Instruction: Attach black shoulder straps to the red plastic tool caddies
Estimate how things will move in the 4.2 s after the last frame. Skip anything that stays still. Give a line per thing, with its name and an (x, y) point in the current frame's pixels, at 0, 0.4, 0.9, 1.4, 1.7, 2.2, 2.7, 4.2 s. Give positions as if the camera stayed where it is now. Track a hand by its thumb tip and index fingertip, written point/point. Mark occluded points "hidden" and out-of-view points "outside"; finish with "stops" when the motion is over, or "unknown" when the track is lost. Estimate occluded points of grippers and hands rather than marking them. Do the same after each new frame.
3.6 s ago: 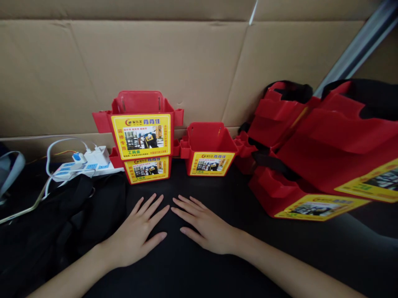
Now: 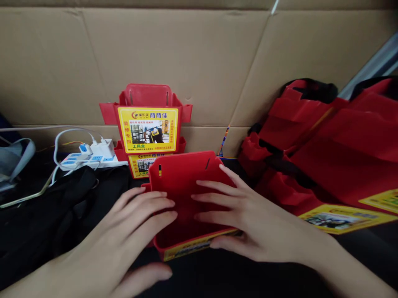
red tool caddy with yellow label: (188, 207) (178, 203) (171, 197) (173, 199) (175, 203) (178, 205) stops
black shoulder strap: hidden hidden hidden (85, 187) (80, 188) (209, 138) (203, 138) (190, 147)
right hand: (210, 245)/(196, 221) (206, 233)/(197, 225) (206, 230)/(196, 220) (212, 228)/(209, 228) (217, 223)/(209, 219) (241, 116)/(240, 126) (284, 99)/(283, 107) (225, 150)/(220, 150)

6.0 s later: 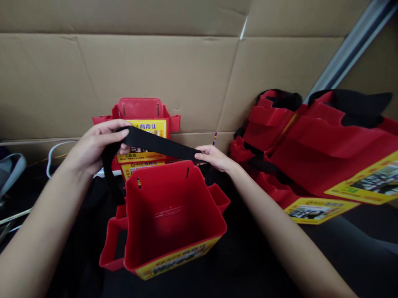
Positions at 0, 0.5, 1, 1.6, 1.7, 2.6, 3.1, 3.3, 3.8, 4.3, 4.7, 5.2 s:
red tool caddy with yellow label: (173, 219) (173, 219) (173, 219) (172, 219) (173, 220) (153, 217) (153, 218) (153, 220) (161, 232) (154, 237) (157, 234) (169, 224)
black shoulder strap: (159, 145) (146, 135) (168, 150) (187, 153) (192, 155) (193, 163) (191, 167) (192, 168) (188, 174) (195, 163) (183, 190) (153, 179)
left hand: (130, 134)/(133, 128) (115, 120)/(112, 114) (157, 152)/(160, 149) (171, 166)/(168, 160) (167, 174)/(169, 177) (159, 175)/(164, 176) (159, 175)/(165, 178) (160, 176)/(165, 178) (178, 192)/(168, 182) (177, 205)/(182, 188) (176, 207)/(184, 202) (122, 197)/(92, 203)
right hand: (190, 155)/(187, 158) (205, 157)/(204, 152) (181, 147)/(177, 148) (185, 151)/(181, 150) (191, 152)/(186, 151) (185, 167)/(180, 168) (182, 172)/(178, 175) (184, 174)/(175, 171) (196, 183)/(176, 178) (180, 181)/(170, 186) (184, 183)/(170, 180) (189, 176)/(170, 163)

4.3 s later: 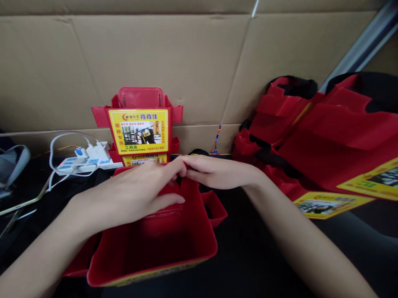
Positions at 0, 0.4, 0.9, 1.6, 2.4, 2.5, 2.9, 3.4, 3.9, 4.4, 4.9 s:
red tool caddy with yellow label: (155, 228) (158, 224) (171, 215) (175, 215) (173, 216) (171, 218) (172, 219) (171, 217) (166, 223) (160, 220) (166, 232)
black shoulder strap: (198, 154) (185, 181) (153, 169) (183, 185) (178, 253) (177, 262) (177, 186) (164, 237) (154, 208) (152, 228) (163, 210)
left hand: (179, 196)/(184, 180) (177, 198)/(186, 193) (119, 185)/(91, 192) (177, 188)/(185, 178) (158, 209)/(171, 195) (170, 195)/(179, 181) (173, 190)/(167, 199) (115, 203)/(130, 200) (181, 183)/(169, 188) (125, 236)/(126, 243) (143, 214)/(139, 217)
right hand: (182, 173)/(172, 178) (187, 175)/(172, 172) (192, 167)/(172, 154) (204, 172)/(194, 173) (193, 172)/(188, 177) (190, 173)/(185, 178) (187, 181)/(182, 181) (192, 173)/(187, 177) (180, 177)/(178, 179) (187, 185)/(183, 185) (191, 210)/(181, 205)

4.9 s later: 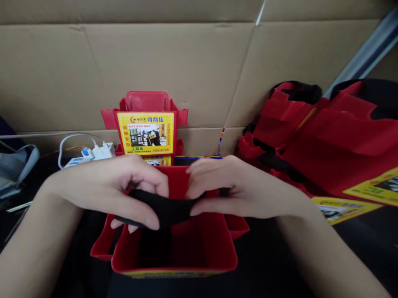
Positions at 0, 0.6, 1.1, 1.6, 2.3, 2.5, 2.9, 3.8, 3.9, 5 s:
red tool caddy with yellow label: (174, 232) (174, 232) (174, 232) (169, 226) (173, 225) (173, 225) (173, 226) (177, 225) (176, 225) (183, 220)
black shoulder strap: (171, 210) (163, 209) (166, 222) (140, 221) (143, 224) (155, 225) (164, 207) (161, 183) (160, 184) hidden
left hand: (152, 214)/(147, 216) (131, 176)/(134, 174) (165, 239)/(179, 251) (160, 183)/(170, 163) (139, 169)/(151, 148) unknown
right hand: (198, 211)/(188, 206) (206, 195)/(181, 191) (169, 221)/(175, 208) (170, 182)/(163, 188) (184, 199)/(171, 206) (181, 216)/(172, 222) (171, 197)/(171, 201) (170, 199)/(169, 199) (172, 204)/(170, 206) (177, 159)/(169, 160)

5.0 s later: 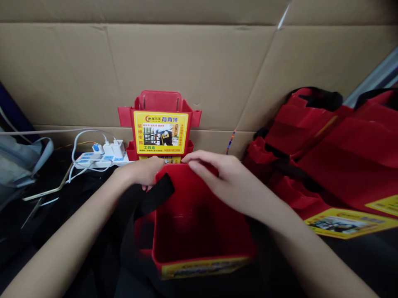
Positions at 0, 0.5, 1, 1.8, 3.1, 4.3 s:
black shoulder strap: hidden hidden (149, 225) (231, 193) (196, 184) (191, 183)
right hand: (193, 160)/(184, 161) (196, 158)/(182, 157) (181, 166)/(174, 169) (204, 160)/(197, 153) (195, 161)/(191, 163) (209, 180)/(205, 180)

